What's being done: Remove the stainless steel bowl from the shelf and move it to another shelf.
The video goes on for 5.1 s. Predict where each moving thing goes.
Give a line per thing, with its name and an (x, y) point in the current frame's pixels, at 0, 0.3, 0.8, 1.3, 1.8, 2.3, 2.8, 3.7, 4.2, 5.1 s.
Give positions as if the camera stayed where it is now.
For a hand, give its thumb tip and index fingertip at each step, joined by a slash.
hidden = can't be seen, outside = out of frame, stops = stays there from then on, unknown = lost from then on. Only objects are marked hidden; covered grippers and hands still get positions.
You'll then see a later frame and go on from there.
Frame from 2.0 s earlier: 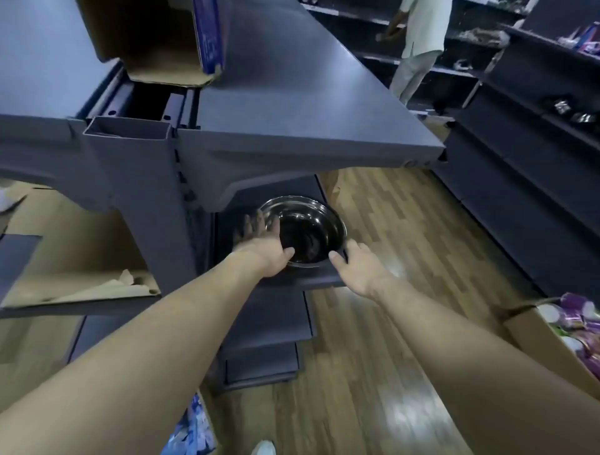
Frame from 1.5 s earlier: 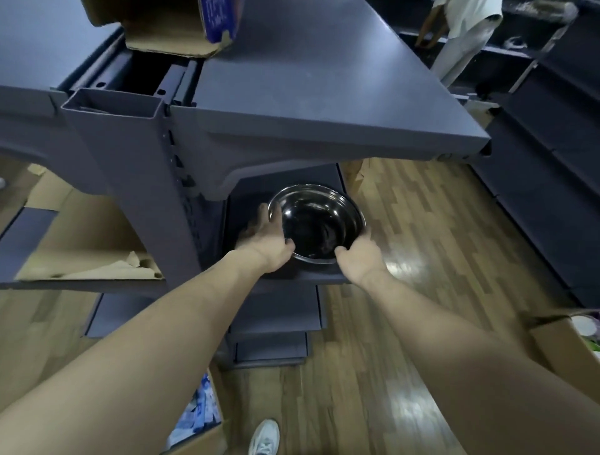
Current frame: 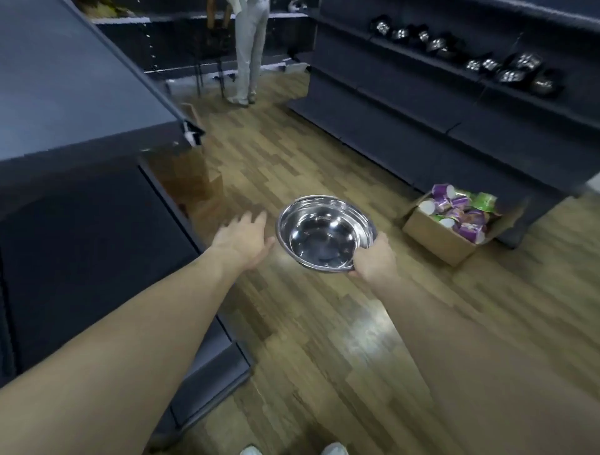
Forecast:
stainless steel bowl: (325, 234) (431, 246) (573, 269) outside (596, 169) (586, 140) (574, 115) (586, 104) (599, 99) (599, 97)
left hand: (274, 235)/(263, 207) (370, 241)/(362, 219) (511, 260)/(494, 242) (540, 226)/(528, 211) (544, 160)/(532, 158) (543, 125)/(538, 118) (550, 101)/(545, 95) (559, 90)/(556, 87) (579, 87)/(574, 83) (576, 83)/(576, 79)
right hand: (357, 255)/(365, 238) (460, 275)/(466, 266) outside outside outside outside (597, 126)/outside outside outside outside

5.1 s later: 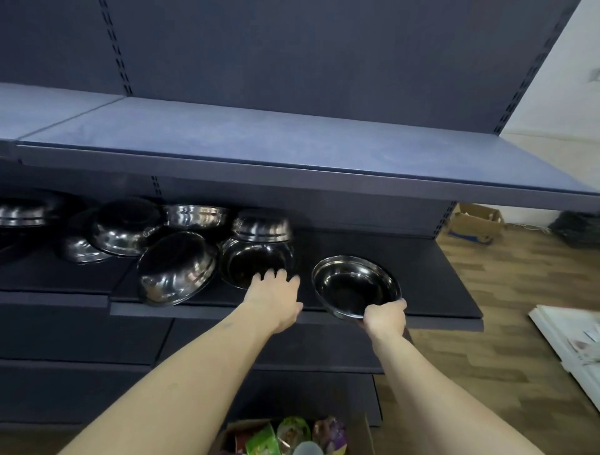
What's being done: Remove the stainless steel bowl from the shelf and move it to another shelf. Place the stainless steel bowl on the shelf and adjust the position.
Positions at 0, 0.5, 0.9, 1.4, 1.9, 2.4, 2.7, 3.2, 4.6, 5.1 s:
stainless steel bowl: (355, 287) (354, 267) (360, 261) (363, 265) (363, 265) (363, 265) (356, 262) (351, 260) (360, 263) (359, 262)
left hand: (300, 301)/(293, 274) (298, 284)/(295, 260) (317, 292)/(307, 268) (344, 324)/(331, 301) (375, 320)/(362, 300) (337, 301)/(326, 281) (301, 269)/(297, 249) (281, 266)/(280, 247) (279, 246)/(272, 225) (266, 230)/(240, 209)
right hand: (377, 316)/(403, 303) (370, 291)/(392, 283) (376, 291)/(387, 287) (399, 327)/(389, 323) (421, 339)/(411, 334) (377, 301)/(372, 292) (339, 278)/(334, 275) (305, 270)/(306, 267) (319, 259)/(319, 262) (284, 236)/(290, 230)

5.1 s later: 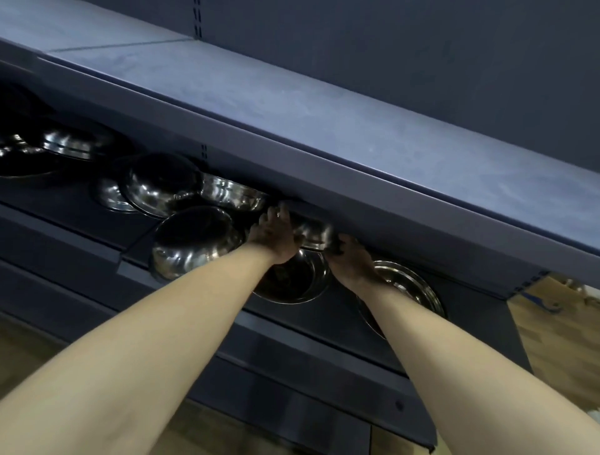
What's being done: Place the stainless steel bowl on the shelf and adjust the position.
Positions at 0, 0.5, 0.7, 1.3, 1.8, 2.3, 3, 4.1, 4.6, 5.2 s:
stainless steel bowl: (307, 227) (302, 229) (308, 225) (332, 232) (345, 233) (348, 248) (346, 267) (399, 303) stops
stainless steel bowl: (195, 244) (195, 244) (195, 244) (195, 244) (195, 244) (195, 244) (195, 244) (176, 301) (183, 301) (184, 301)
left hand: (303, 234)/(281, 199) (297, 227)/(272, 203) (302, 227)/(275, 201) (335, 250)/(299, 204) (344, 234)/(297, 208) (318, 276)/(298, 233) (301, 252)/(294, 230) (101, 269)/(91, 290) (136, 256)/(141, 273) (162, 257)/(139, 260)
right hand: (323, 247)/(332, 240) (308, 231)/(327, 223) (308, 228)/(332, 219) (331, 260)/(366, 238) (344, 282)/(386, 242) (432, 264)/(385, 262) (398, 304)/(386, 301) (376, 323)/(388, 304) (211, 327)/(231, 296) (214, 313)/(226, 289)

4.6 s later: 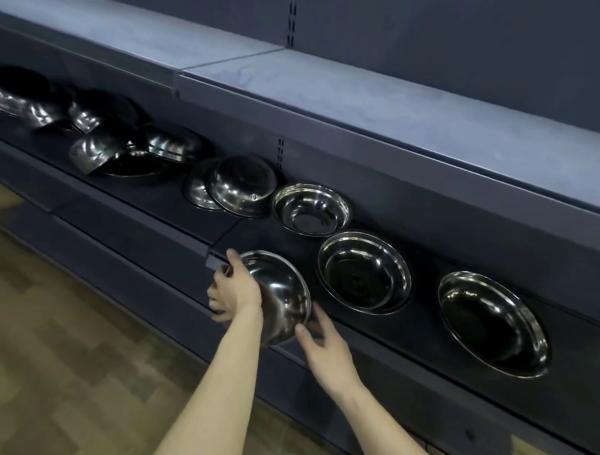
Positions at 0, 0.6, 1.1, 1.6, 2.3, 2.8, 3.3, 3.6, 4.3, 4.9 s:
stainless steel bowl: (265, 297) (268, 298) (248, 276) (252, 285) (278, 268) (488, 292) (494, 316) (500, 323) (494, 322) (494, 322)
left hand: (229, 252)/(227, 268) (253, 255)/(229, 256) (250, 252)/(211, 230) (226, 259)/(209, 242) (228, 273)/(208, 236) (343, 279)/(351, 266) (389, 312)/(401, 300) (387, 315)/(397, 301) (287, 256)/(294, 239) (291, 229)/(296, 206)
right hand: (296, 326)/(311, 297) (297, 313)/(306, 290) (302, 280)/(296, 280) (300, 272)/(283, 284) (323, 287)/(328, 267) (527, 338)/(537, 331) (539, 358)/(564, 360) (498, 354)/(508, 341) (341, 281)/(342, 273) (342, 278)/(343, 269)

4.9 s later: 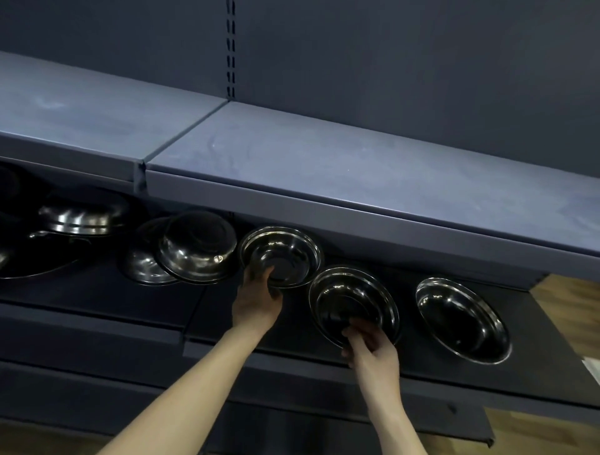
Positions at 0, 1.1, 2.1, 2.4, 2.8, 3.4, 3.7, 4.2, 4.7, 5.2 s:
stainless steel bowl: (280, 257) (279, 251) (378, 295) (366, 301) (351, 306) (336, 298) (339, 302) stops
stainless steel bowl: (198, 246) (198, 246) (198, 246) (198, 246) (198, 246) (198, 246) (198, 246) (199, 246) (202, 248) (215, 250)
left hand: (276, 288)/(272, 261) (274, 267)/(272, 263) (276, 291)/(268, 281) (271, 310)/(265, 294) (276, 319)/(271, 301) (274, 326)/(267, 309) (238, 310)/(235, 292) (165, 251)/(157, 234) (174, 253)/(170, 234) (165, 267)/(166, 226)
right hand: (349, 330)/(347, 320) (349, 334)/(347, 324) (420, 313)/(420, 304) (404, 321)/(403, 312) (386, 321)/(407, 310) (362, 332)/(379, 308) (326, 299)/(331, 280) (215, 272)/(239, 262) (206, 252)/(212, 252) (233, 264)/(224, 267)

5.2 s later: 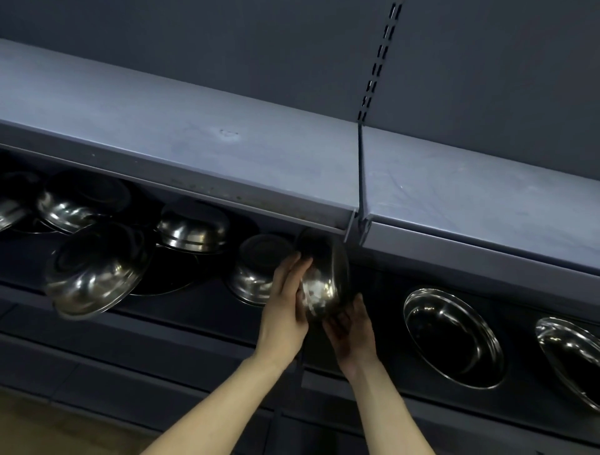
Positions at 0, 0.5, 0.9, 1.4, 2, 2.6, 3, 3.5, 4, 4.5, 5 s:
stainless steel bowl: (323, 275) (326, 309) (312, 315) (418, 304) (449, 334) (455, 338) stops
small stainless steel bowl: (259, 268) (259, 268) (259, 268) (259, 268) (259, 268) (259, 268) (268, 270) (283, 287) (294, 282) (319, 290) (325, 303)
left hand: (302, 298)/(308, 257) (277, 285)/(289, 286) (279, 276)/(292, 286) (335, 306)/(343, 301) (354, 319)/(360, 311) (271, 307)/(281, 297) (248, 284)/(230, 271) (257, 280)/(243, 267) (258, 274)/(256, 268) (284, 276)/(274, 264) (306, 288)/(303, 275)
right hand: (354, 294)/(337, 294) (399, 300)/(355, 292) (365, 321)/(356, 325) (477, 330)/(477, 320) (502, 354)/(521, 344) (330, 334)/(333, 316) (273, 288)/(289, 260) (297, 284)/(314, 279) (308, 302)/(332, 280) (374, 303)/(373, 294) (361, 329)/(378, 308)

